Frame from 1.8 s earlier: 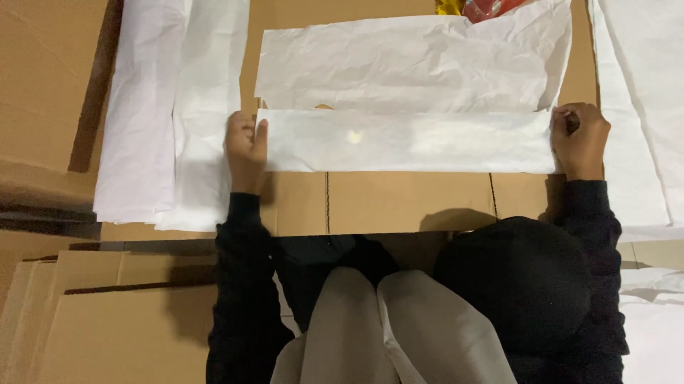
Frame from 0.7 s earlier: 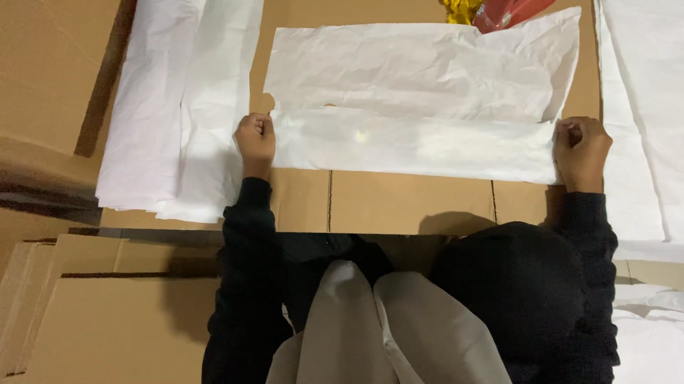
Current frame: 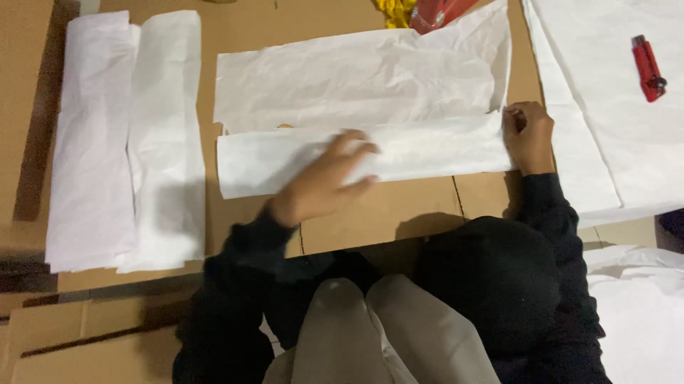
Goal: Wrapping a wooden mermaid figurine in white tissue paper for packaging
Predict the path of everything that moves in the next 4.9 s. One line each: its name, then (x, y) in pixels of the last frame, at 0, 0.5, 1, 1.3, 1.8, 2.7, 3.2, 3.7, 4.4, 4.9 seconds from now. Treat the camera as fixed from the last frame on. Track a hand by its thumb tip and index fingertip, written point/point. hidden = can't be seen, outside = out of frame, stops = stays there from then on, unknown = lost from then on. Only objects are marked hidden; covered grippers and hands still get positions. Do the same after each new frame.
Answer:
white tissue paper sheet: (363, 112) (355, 111) (356, 114) (351, 113) (350, 116) (348, 115) (351, 114) (348, 115) (351, 119) (357, 116)
red tape dispenser: (440, 12) (440, 12) (440, 12) (440, 12) outside stops
left hand: (373, 177)/(377, 153) (503, 170)/(513, 124) (475, 170)/(464, 161) (464, 167)/(465, 157) (496, 144)/(498, 137) (494, 175)/(502, 129) (496, 172)/(498, 130) (484, 162)/(496, 131) (495, 154)/(501, 131) (482, 167)/(492, 145)
right hand: (507, 113)/(508, 109) (510, 98)/(508, 98) (482, 49)/(493, 42) (491, 14)/(489, 14) (417, 17)/(443, 29) (439, 38)/(434, 31) (464, 23)/(486, 10) (471, 21)/(478, 15) (487, 13)/(484, 16) (479, 32)/(489, 55)

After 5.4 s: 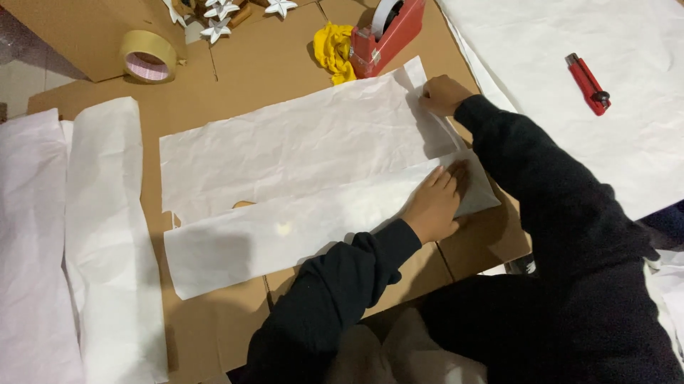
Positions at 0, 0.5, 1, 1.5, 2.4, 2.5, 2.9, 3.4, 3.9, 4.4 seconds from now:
white tissue paper sheet: (318, 176) (328, 176) (319, 180) (320, 178) (312, 180) (314, 183) (303, 195) (319, 185) stops
left hand: (457, 223)/(453, 196) (458, 207)/(458, 190) (470, 224)/(457, 197) (470, 222)/(458, 193) (453, 231)/(439, 225) (435, 227)/(422, 223) (284, 242)/(276, 231) (206, 236)/(152, 224) (184, 234)/(152, 221) (182, 232)/(156, 216)
right hand: (421, 100)/(430, 103) (424, 67)/(427, 58) (444, 156)/(461, 154) (443, 141)/(449, 139) (334, 153)/(327, 112) (315, 192)/(294, 148) (241, 243)/(228, 212) (176, 218)/(147, 210) (156, 208)/(153, 208) (161, 200)/(151, 200)

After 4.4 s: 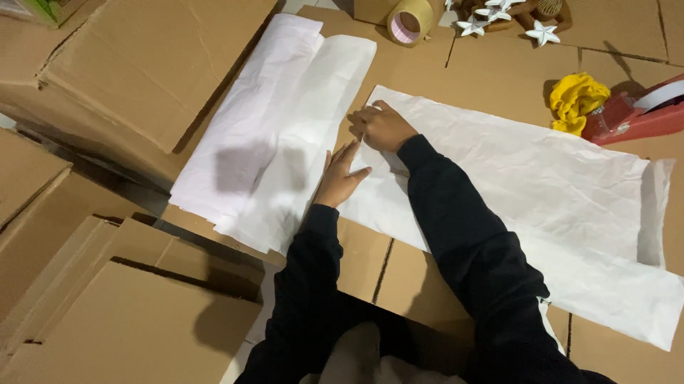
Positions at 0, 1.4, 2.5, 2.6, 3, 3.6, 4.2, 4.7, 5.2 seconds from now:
right hand: (365, 134)/(358, 130) (383, 123)/(377, 112) (385, 91)/(384, 91) (391, 90)/(391, 89) (393, 98)/(390, 87) (382, 105)/(373, 97) (383, 108)/(388, 91) (396, 106)/(391, 95) (396, 88)/(399, 85)

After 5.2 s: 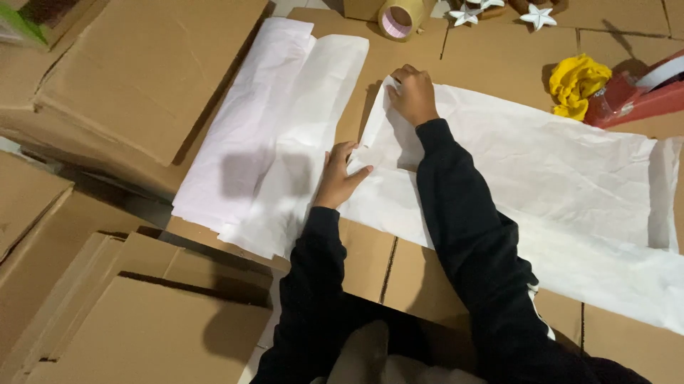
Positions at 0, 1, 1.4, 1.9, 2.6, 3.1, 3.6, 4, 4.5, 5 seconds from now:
white tissue paper sheet: (517, 198) (527, 197) (516, 234) (517, 236) (507, 240) (507, 234) (505, 237) (511, 241) (501, 239) (500, 240)
left hand: (369, 168)/(357, 145) (362, 171)/(349, 152) (360, 160)/(350, 145) (349, 158)/(350, 148) (362, 160)/(355, 164) (353, 154)/(352, 156) (358, 154)/(354, 155) (363, 158)/(358, 157) stops
right hand: (390, 86)/(393, 82) (344, 160)/(340, 161) (332, 232)/(335, 240) (331, 231)/(336, 239) (336, 232)/(336, 235) (390, 321)/(405, 299) outside outside outside outside

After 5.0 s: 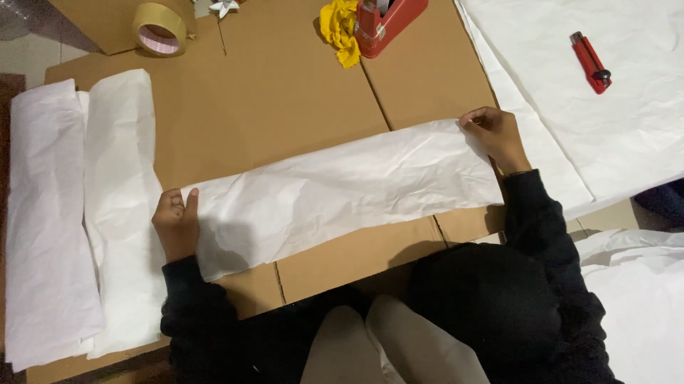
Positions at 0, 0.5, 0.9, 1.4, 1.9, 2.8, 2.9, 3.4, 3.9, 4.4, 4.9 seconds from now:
white tissue paper sheet: (342, 192) (340, 193) (341, 194) (339, 198) (339, 201) (343, 205) (344, 205) (344, 205) (343, 206) (355, 208) (358, 209)
left hand: (191, 193)/(183, 196) (186, 196)/(183, 191) (189, 201)/(175, 207) (186, 218)/(176, 224) (196, 223)/(177, 229) (191, 239)/(191, 253) (191, 239)/(190, 253) (191, 242)/(190, 253) (190, 247)/(183, 235) (203, 254)/(197, 238) (208, 261)/(202, 239)
right hand: (461, 127)/(461, 120) (460, 133)/(460, 119) (466, 148)/(481, 124) (472, 153)/(482, 153) (473, 157)/(481, 160) (485, 170)/(494, 162) (482, 175)/(491, 162) (484, 179)/(484, 172) (486, 181)/(479, 176) (495, 171)/(490, 170) (494, 170)/(492, 166)

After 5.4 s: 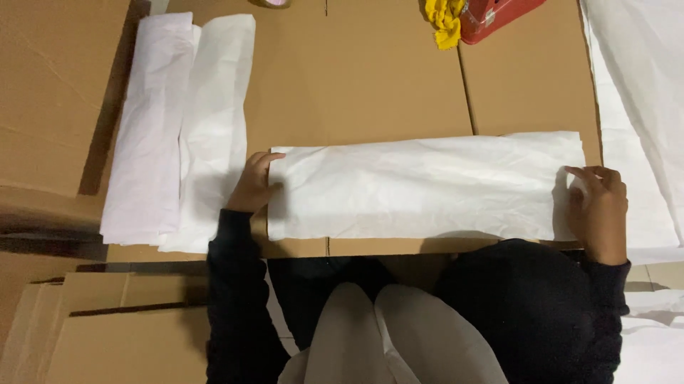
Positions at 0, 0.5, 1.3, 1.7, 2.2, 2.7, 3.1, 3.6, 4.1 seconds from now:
left hand: (276, 185)/(282, 157) (281, 170)/(281, 148) (272, 140)/(264, 139) (269, 140)/(267, 137) (272, 148)/(268, 145) (308, 197)/(298, 169) (296, 207)/(266, 181) (286, 193)/(264, 208) (281, 191)/(254, 205)
right hand: (570, 184)/(567, 167) (568, 179)/(561, 176) (573, 187)/(566, 172) (569, 181)/(566, 171) (574, 192)/(568, 173) (565, 191)/(569, 174) (565, 193)/(591, 196) stops

